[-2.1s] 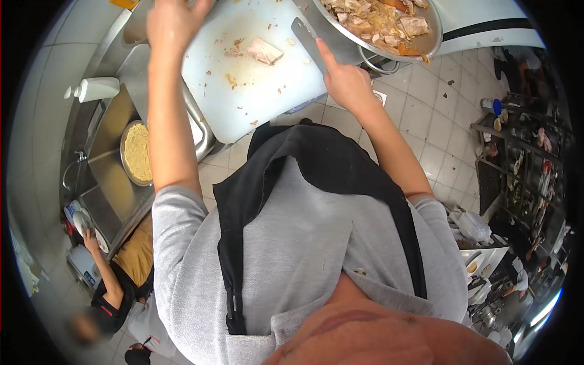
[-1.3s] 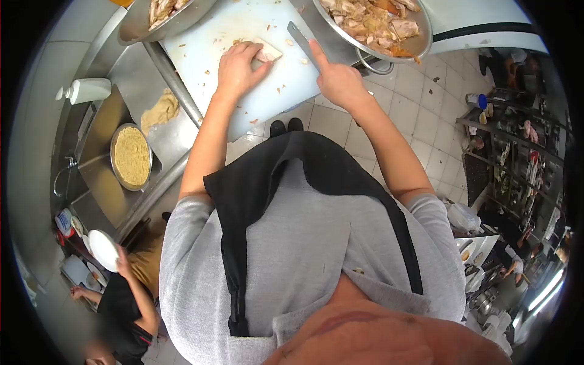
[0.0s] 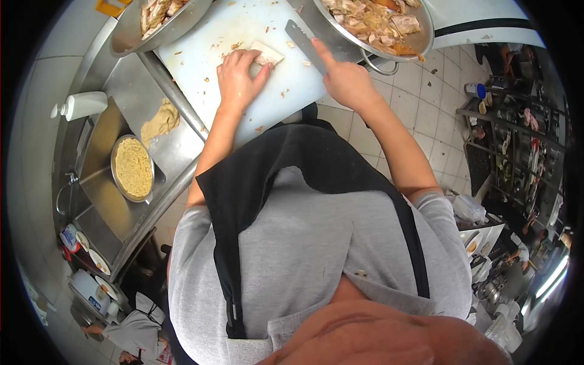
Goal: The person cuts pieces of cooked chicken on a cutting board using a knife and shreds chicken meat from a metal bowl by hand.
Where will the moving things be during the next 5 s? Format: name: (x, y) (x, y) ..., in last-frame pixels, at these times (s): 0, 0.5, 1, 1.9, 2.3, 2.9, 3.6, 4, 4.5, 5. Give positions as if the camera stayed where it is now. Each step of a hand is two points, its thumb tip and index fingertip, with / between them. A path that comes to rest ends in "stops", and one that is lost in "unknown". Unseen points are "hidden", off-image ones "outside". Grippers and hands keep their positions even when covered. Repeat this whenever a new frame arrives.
cleaver with black handle: (307, 47) (283, 53) (278, 43) (277, 43) (283, 57) (277, 51) (277, 49) (280, 62) (274, 56) (265, 55)
right hand: (331, 76)/(316, 39) (315, 77)/(285, 46) (305, 65)/(280, 34) (307, 65)/(280, 34) (315, 80)/(286, 48) (311, 72)/(281, 43) (308, 71)/(280, 41) (311, 83)/(282, 53) (309, 80)/(280, 49) (294, 73)/(268, 45)

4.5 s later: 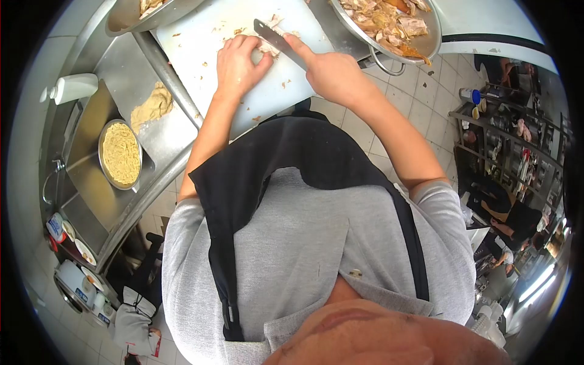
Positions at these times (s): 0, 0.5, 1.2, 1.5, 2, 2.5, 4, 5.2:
cleaver with black handle: (281, 45) (270, 42) (283, 53) (267, 38) (317, 33) (320, 35) (321, 34) (326, 34)
pale rectangular chicken chunk: (266, 47) (265, 50) (265, 50) (264, 49) (277, 36) (283, 47) (288, 36) hidden
left hand: (265, 54)/(258, 46) (264, 54)/(258, 45) (263, 54)/(258, 46) (262, 56)/(259, 49) (266, 38)/(280, 9) (274, 54)/(277, 44) (286, 42)/(280, 38) outside
right hand: (314, 72)/(288, 37) (298, 64)/(274, 33) (313, 77)/(287, 44) (291, 64)/(273, 30) (326, 58)/(332, 23) (322, 54)/(334, 24) (327, 59)/(335, 27) (329, 59)/(335, 27)

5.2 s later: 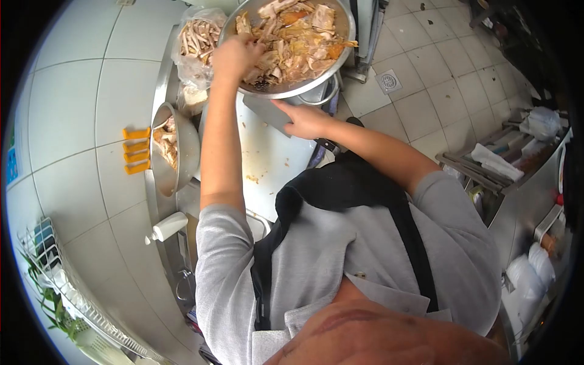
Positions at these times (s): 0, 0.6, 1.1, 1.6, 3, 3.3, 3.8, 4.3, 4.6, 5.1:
thin brown chicken strip: hidden hidden hidden hidden hidden hidden hidden (284, 35) (270, 33) (255, 145)
left hand: (261, 51)/(248, 42) (152, 65)/(152, 69) (204, 65)/(201, 59) (196, 49)/(194, 47) (191, 27)/(192, 19) (249, 33)/(247, 28) (268, 40)/(266, 36) (271, 41)/(269, 37) (252, 39)/(255, 35) (241, 151)/(240, 147)

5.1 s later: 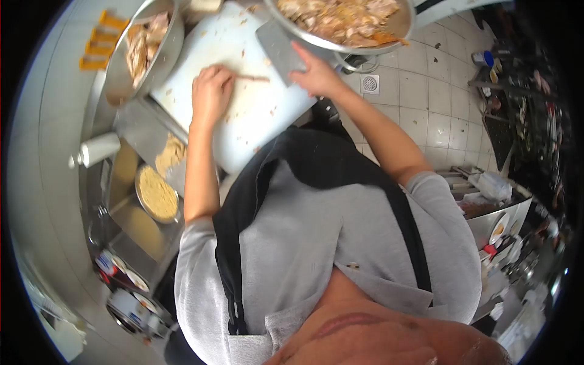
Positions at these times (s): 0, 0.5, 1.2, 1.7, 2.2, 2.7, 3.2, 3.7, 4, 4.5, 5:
cleaver with black handle: (282, 55) (255, 73) (249, 83) (254, 83) (252, 85) (251, 80) (286, 64) (288, 54) stops
thin brown chicken strip: (250, 78) (239, 88) (247, 85) (248, 84) (249, 85) (246, 84) (250, 83) (250, 62) (265, 42) (221, 9) hidden
left hand: (231, 78)/(233, 73) (233, 89)/(229, 83) (238, 87)/(235, 82) (238, 83)/(236, 80) (238, 83)/(236, 81) (238, 84)/(235, 84) (241, 81)/(245, 67) (241, 68)/(239, 64) (256, 45)/(256, 44) (223, 11)/(217, 7) outside
right hand: (292, 76)/(293, 46) (283, 90)/(258, 62) (282, 106)/(258, 79) (284, 102)/(259, 74) (286, 104)/(257, 78) (280, 99)/(257, 73) (300, 83)/(297, 49) (299, 77)/(303, 47) stops

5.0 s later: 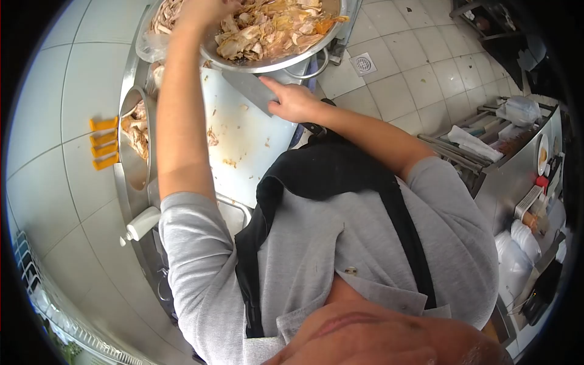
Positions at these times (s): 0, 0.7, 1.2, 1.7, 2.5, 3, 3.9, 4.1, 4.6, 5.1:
flat chicken piece with skin: hidden hidden hidden hidden hidden hidden (246, 20) (234, 8) (217, 86) (234, 141)
left hand: (229, 6)/outside (241, 6)/(238, 5) outside (232, 38)/(232, 19) (259, 32)/(249, 27) (261, 31)/(249, 27) (243, 13)/(233, 13) (220, 6)/(218, 9) (201, 98)/(201, 92) (222, 171)/(217, 160)

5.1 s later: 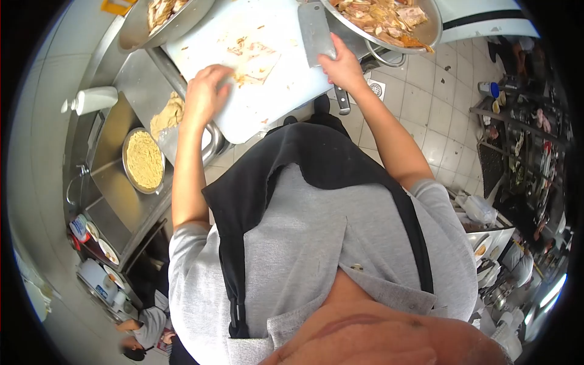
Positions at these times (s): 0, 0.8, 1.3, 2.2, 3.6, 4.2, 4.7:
cleaver with black handle: (317, 38) (317, 37) (309, 42) (293, 52) (293, 52) (292, 52) (275, 63)
left hand: (228, 82)/(233, 67) (263, 8)/(259, 3) unknown

